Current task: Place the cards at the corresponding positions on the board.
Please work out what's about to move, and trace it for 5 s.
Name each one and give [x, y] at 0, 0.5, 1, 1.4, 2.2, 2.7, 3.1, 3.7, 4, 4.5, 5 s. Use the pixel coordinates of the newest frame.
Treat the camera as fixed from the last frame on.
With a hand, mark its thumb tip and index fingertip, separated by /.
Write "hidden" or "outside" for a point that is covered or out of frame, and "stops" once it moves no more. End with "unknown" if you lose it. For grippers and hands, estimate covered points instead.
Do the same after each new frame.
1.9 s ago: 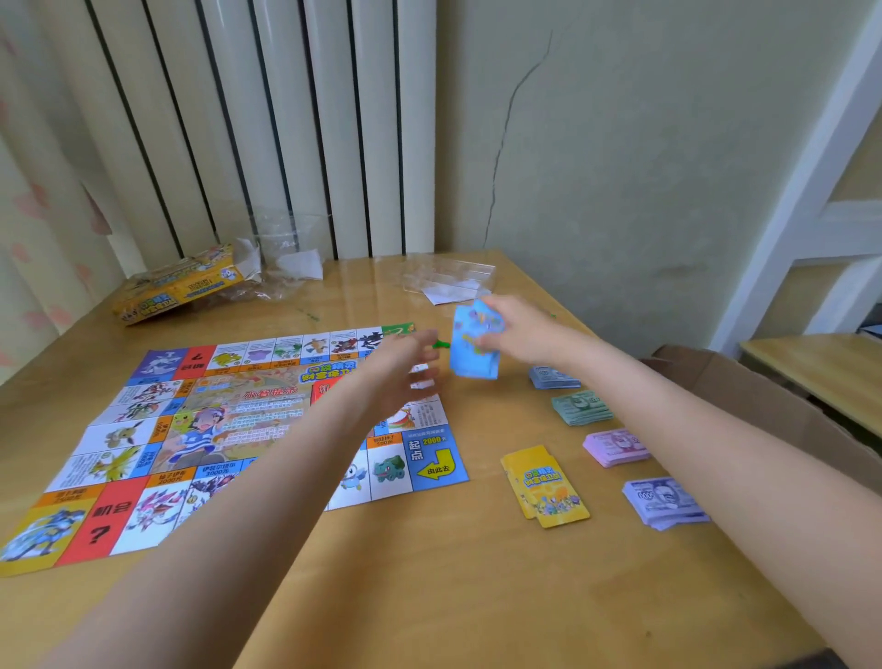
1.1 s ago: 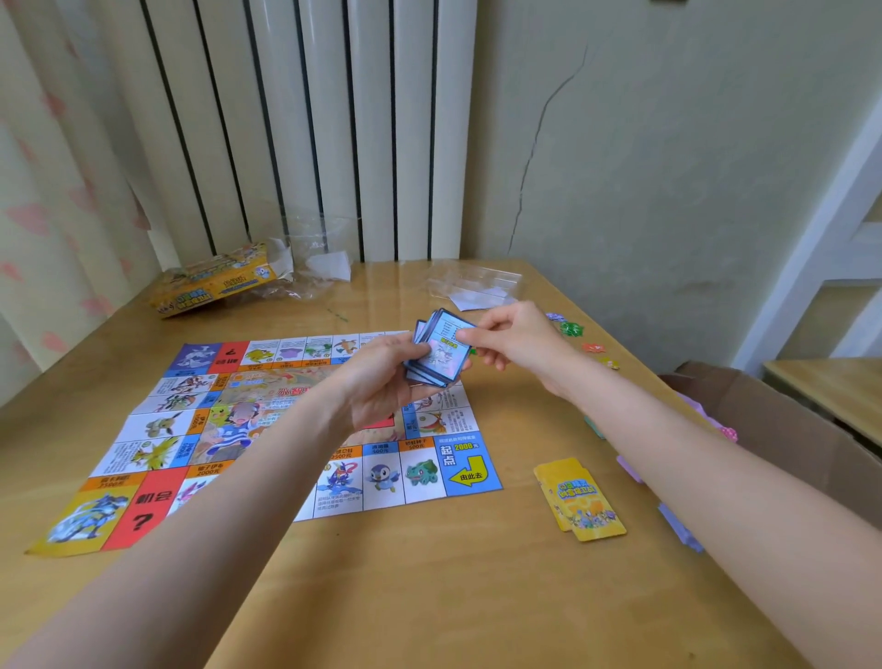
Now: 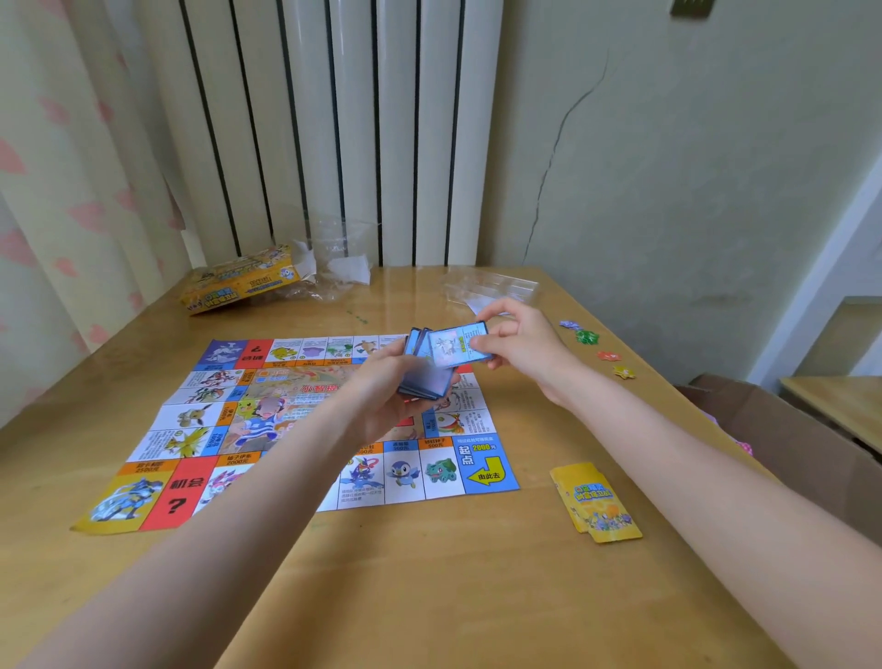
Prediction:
stack of blue cards: [425, 371] [337, 353] [237, 363] [191, 350] [127, 339] [125, 342] [124, 342] [156, 354] [182, 351] [218, 405] [243, 445]
blue card with pale creature: [459, 345] [369, 359] [265, 349] [215, 340] [177, 349] [172, 354] stops
blue Chandelure card: hidden hidden hidden hidden [136, 337] [133, 339] [131, 339] [181, 352] [208, 353] [269, 426] [313, 501]
left hand: [427, 363]/[442, 341] [341, 348]/[351, 333] [245, 355]/[259, 340] [192, 337]/[197, 321] [123, 335]/[124, 324] [121, 336]/[119, 325] [118, 336]/[117, 327] [154, 336]/[179, 329] [193, 354]/[212, 329] [234, 414]/[258, 390] [254, 451]/[273, 426]
right hand: [470, 341]/[476, 325] [383, 355]/[396, 337] [287, 357]/[272, 321] [234, 332]/[236, 313] [189, 347]/[195, 331] [185, 349]/[194, 337] [200, 301]/[193, 306] [194, 344]/[191, 327] [223, 344]/[217, 326] [286, 416]/[272, 391] [308, 481]/[295, 468]

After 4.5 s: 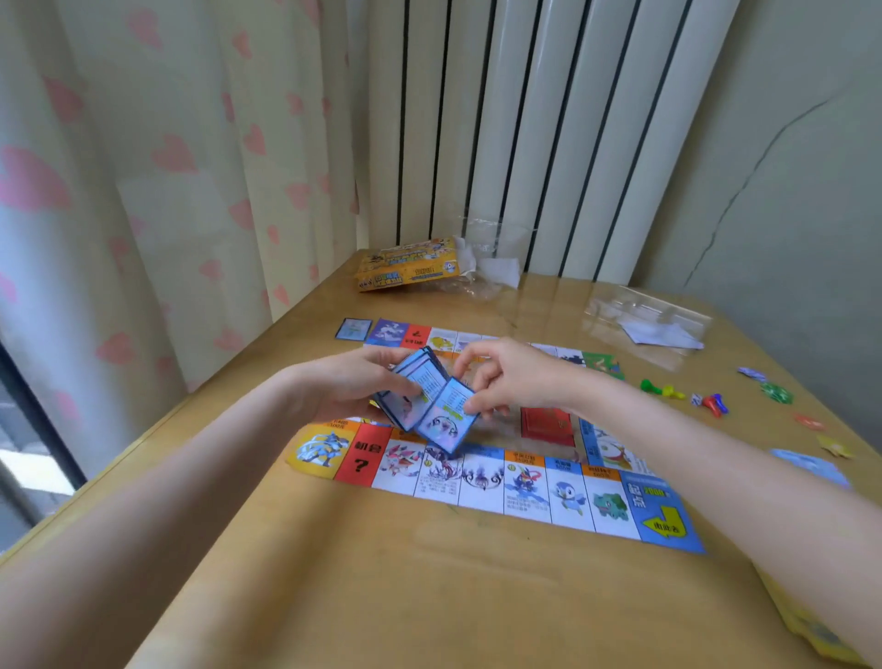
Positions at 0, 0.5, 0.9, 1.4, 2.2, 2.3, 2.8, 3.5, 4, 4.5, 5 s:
stack of blue cards: [411, 386] [433, 429] [450, 427] [437, 419] [438, 426] [443, 426] [437, 427] [450, 417] [445, 423] [435, 401] [481, 383]
blue Chandelure card: [448, 415] [493, 503] [500, 437] [484, 525] [472, 546] [472, 546] [481, 558] stops
blue Milotic card: hidden hidden hidden [447, 435] [446, 442] [451, 442] [445, 441] [461, 430] [485, 437] [479, 419] [576, 350]
blue card with black dragon: hidden hidden hidden hidden hidden hidden hidden hidden hidden [442, 394] [484, 382]
left hand: [422, 397]/[446, 380] [439, 437]/[462, 419] [462, 430]/[479, 416] [447, 428]/[453, 404] [446, 432]/[458, 417] [453, 432]/[465, 415] [443, 429]/[454, 414] [458, 421]/[463, 400] [449, 416]/[474, 408] [453, 413]/[464, 390] [493, 386]/[501, 366]
right hand: [465, 410]/[456, 383] [491, 482]/[482, 466] [513, 454]/[505, 412] [486, 515]/[512, 520] [489, 462]/[513, 444] [495, 450]/[509, 440] [480, 557]/[470, 527] [495, 412]/[505, 417] [496, 411]/[500, 400] [493, 406]/[502, 394] [578, 336]/[582, 333]

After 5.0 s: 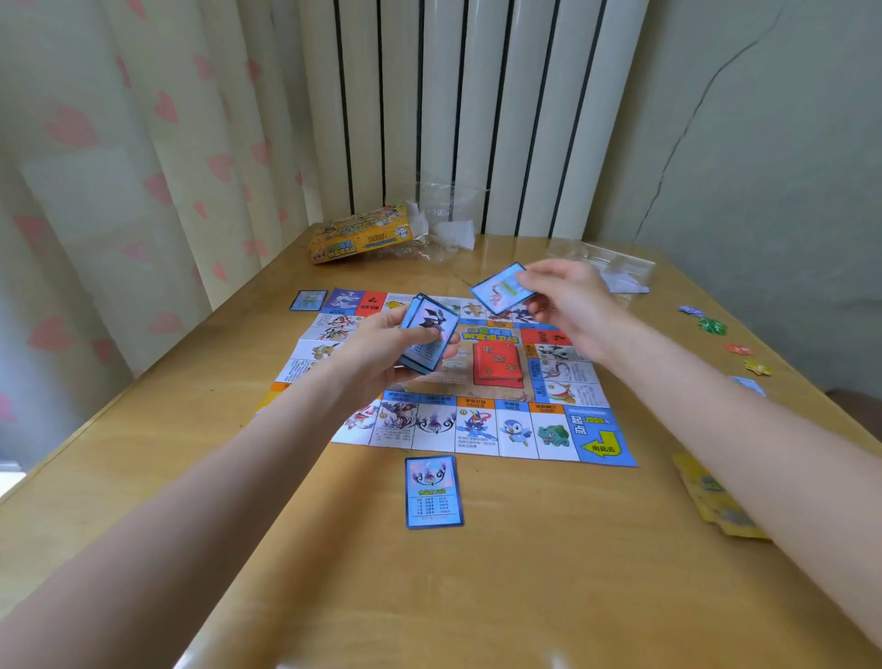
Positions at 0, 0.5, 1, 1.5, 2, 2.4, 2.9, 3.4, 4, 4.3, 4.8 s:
stack of blue cards: [426, 334] [494, 333] [532, 346] [529, 342] [537, 339] [539, 336] [534, 314] [554, 335] [501, 268] [475, 233] [445, 253]
blue Milotic card: [503, 288] [608, 340] [618, 372] stops
blue card with black dragon: [429, 332] [497, 331] [531, 349] [528, 346] [536, 342] [544, 336] [538, 314] [565, 332] [529, 274] [489, 271] [509, 279]
blue Piplup card: hidden hidden hidden hidden hidden hidden hidden hidden [503, 258] [477, 231] [446, 250]
left hand: [438, 335]/[445, 316] [510, 335]/[512, 320] [536, 351]/[547, 333] [535, 347]/[548, 332] [543, 345]/[555, 327] [554, 337]/[564, 323] [551, 317]/[556, 300] [555, 342]/[584, 319] [506, 283]/[517, 256] [481, 251]/[482, 232] [454, 255]/[454, 245]
right hand: [516, 282]/[519, 277] [619, 329]/[624, 317] [629, 363]/[627, 353] [638, 369]/[637, 361] [650, 320]/[636, 333] [559, 321]/[570, 326] [564, 306]/[572, 308] [585, 319]/[583, 312] [536, 255]/[543, 246] [514, 284]/[516, 275] [520, 282]/[522, 270]

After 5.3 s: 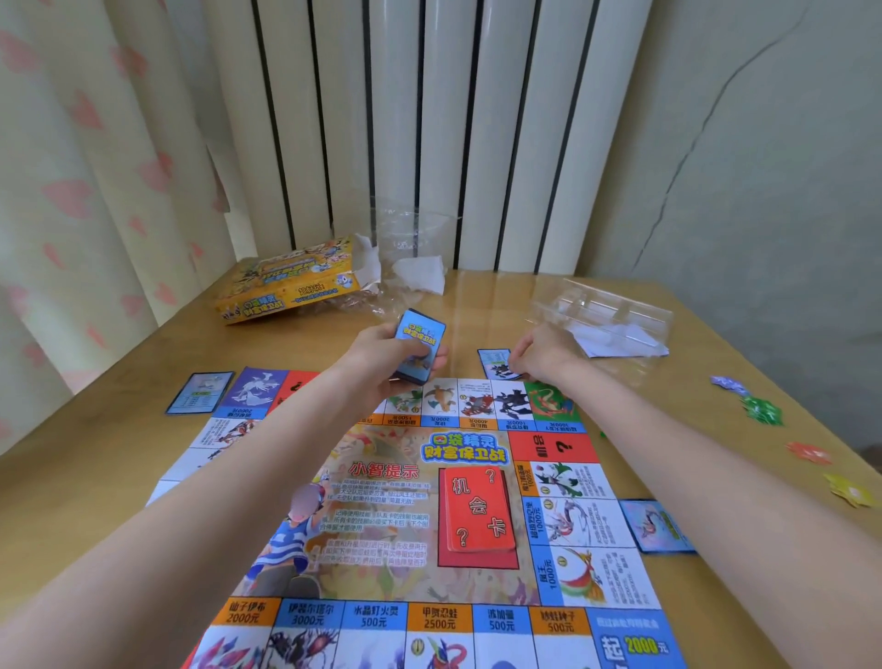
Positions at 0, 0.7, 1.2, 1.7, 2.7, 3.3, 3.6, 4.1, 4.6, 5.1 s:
stack of blue cards: [416, 345] [428, 385] [392, 380] [388, 373] [429, 505] outside [333, 659] [376, 641] [321, 602] [349, 603]
blue Piplup card: [418, 341] [441, 376] [412, 368] [422, 362] [506, 513] outside outside outside outside outside
blue Eevee card: hidden hidden hidden hidden [434, 515] outside outside outside [317, 630] [347, 627]
left hand: [427, 353]/[430, 335] [423, 365]/[449, 363] [395, 377]/[412, 371] [406, 375]/[421, 353] [452, 507]/[474, 483] outside outside/[396, 630] [396, 659]/[425, 616] [338, 618]/[366, 585] [366, 620]/[393, 576]
right hand: [517, 364]/[513, 367] [455, 359]/[451, 350] [425, 393]/[415, 390] [431, 361]/[437, 333] [505, 502]/[507, 468] outside outside outside outside outside

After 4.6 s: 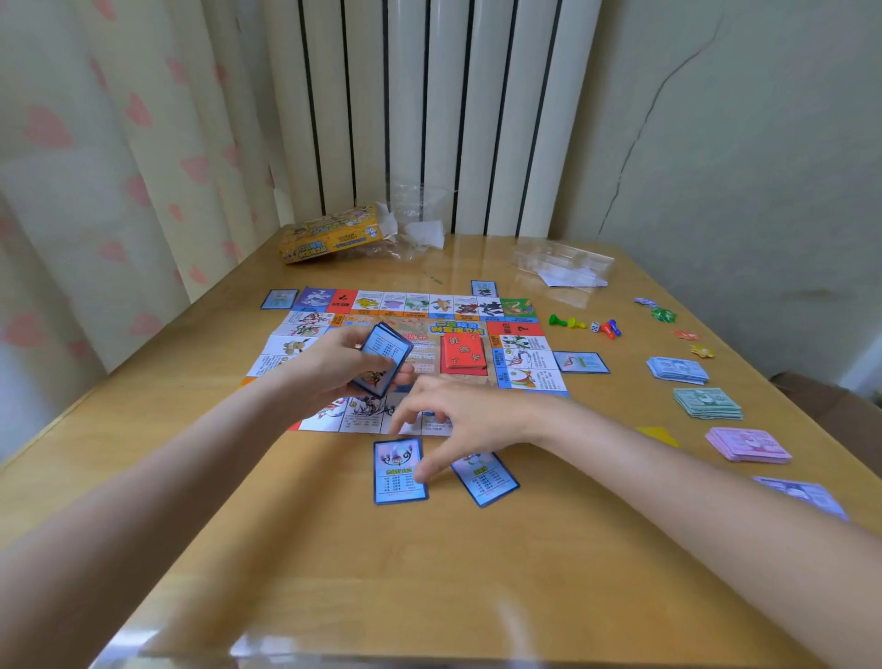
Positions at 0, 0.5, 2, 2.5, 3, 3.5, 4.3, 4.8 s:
stack of blue cards: [380, 359] [394, 363] [422, 350] [404, 353] [327, 330] [209, 291] [221, 316] [237, 301]
blue Eevee card: [382, 360] [396, 363] [439, 351] [450, 358] [356, 332] [263, 294] [240, 324] [240, 324]
left hand: [390, 366]/[403, 354] [404, 367]/[416, 356] [433, 358]/[445, 339] [413, 347]/[424, 343] [342, 334]/[346, 319] [221, 291]/[223, 284] [228, 315]/[228, 311] [248, 295]/[250, 290]
right hand: [410, 476]/[388, 435] [420, 437]/[409, 402] [440, 359]/[457, 370] [444, 351]/[439, 351] [375, 314]/[374, 318] [295, 298]/[296, 298] [278, 297]/[280, 302] [313, 301]/[282, 301]

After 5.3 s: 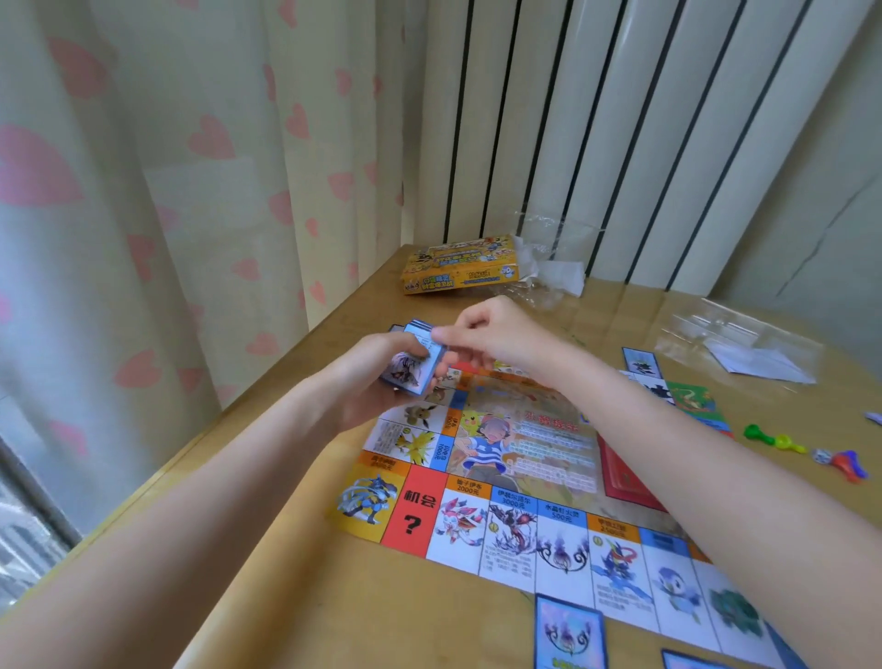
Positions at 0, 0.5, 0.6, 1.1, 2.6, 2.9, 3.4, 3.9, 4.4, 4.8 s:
stack of blue cards: [413, 357] [514, 373] [528, 375] [564, 389] [547, 415] [545, 452] [582, 454] [604, 403] [707, 428] [709, 419]
blue card with red creature: [413, 360] [518, 370] [545, 379] [594, 397] [584, 372] [591, 436] [621, 414] [687, 384] [778, 422] [776, 418]
left hand: [425, 353]/[446, 347] [517, 372]/[557, 362] [533, 386]/[570, 365] [574, 396]/[611, 374] [566, 405]/[578, 388] [569, 454]/[580, 434] [606, 440]/[609, 422] [628, 404]/[634, 390] [736, 427]/[735, 412] [745, 423]/[749, 406]
right hand: [430, 334]/[449, 354] [546, 359]/[549, 366] [572, 365]/[565, 365] [618, 380]/[606, 374] [615, 380]/[597, 348] [612, 417]/[571, 384] [627, 408]/[625, 398] [717, 379]/[703, 369] [800, 413]/[793, 403] [802, 411]/[784, 396]

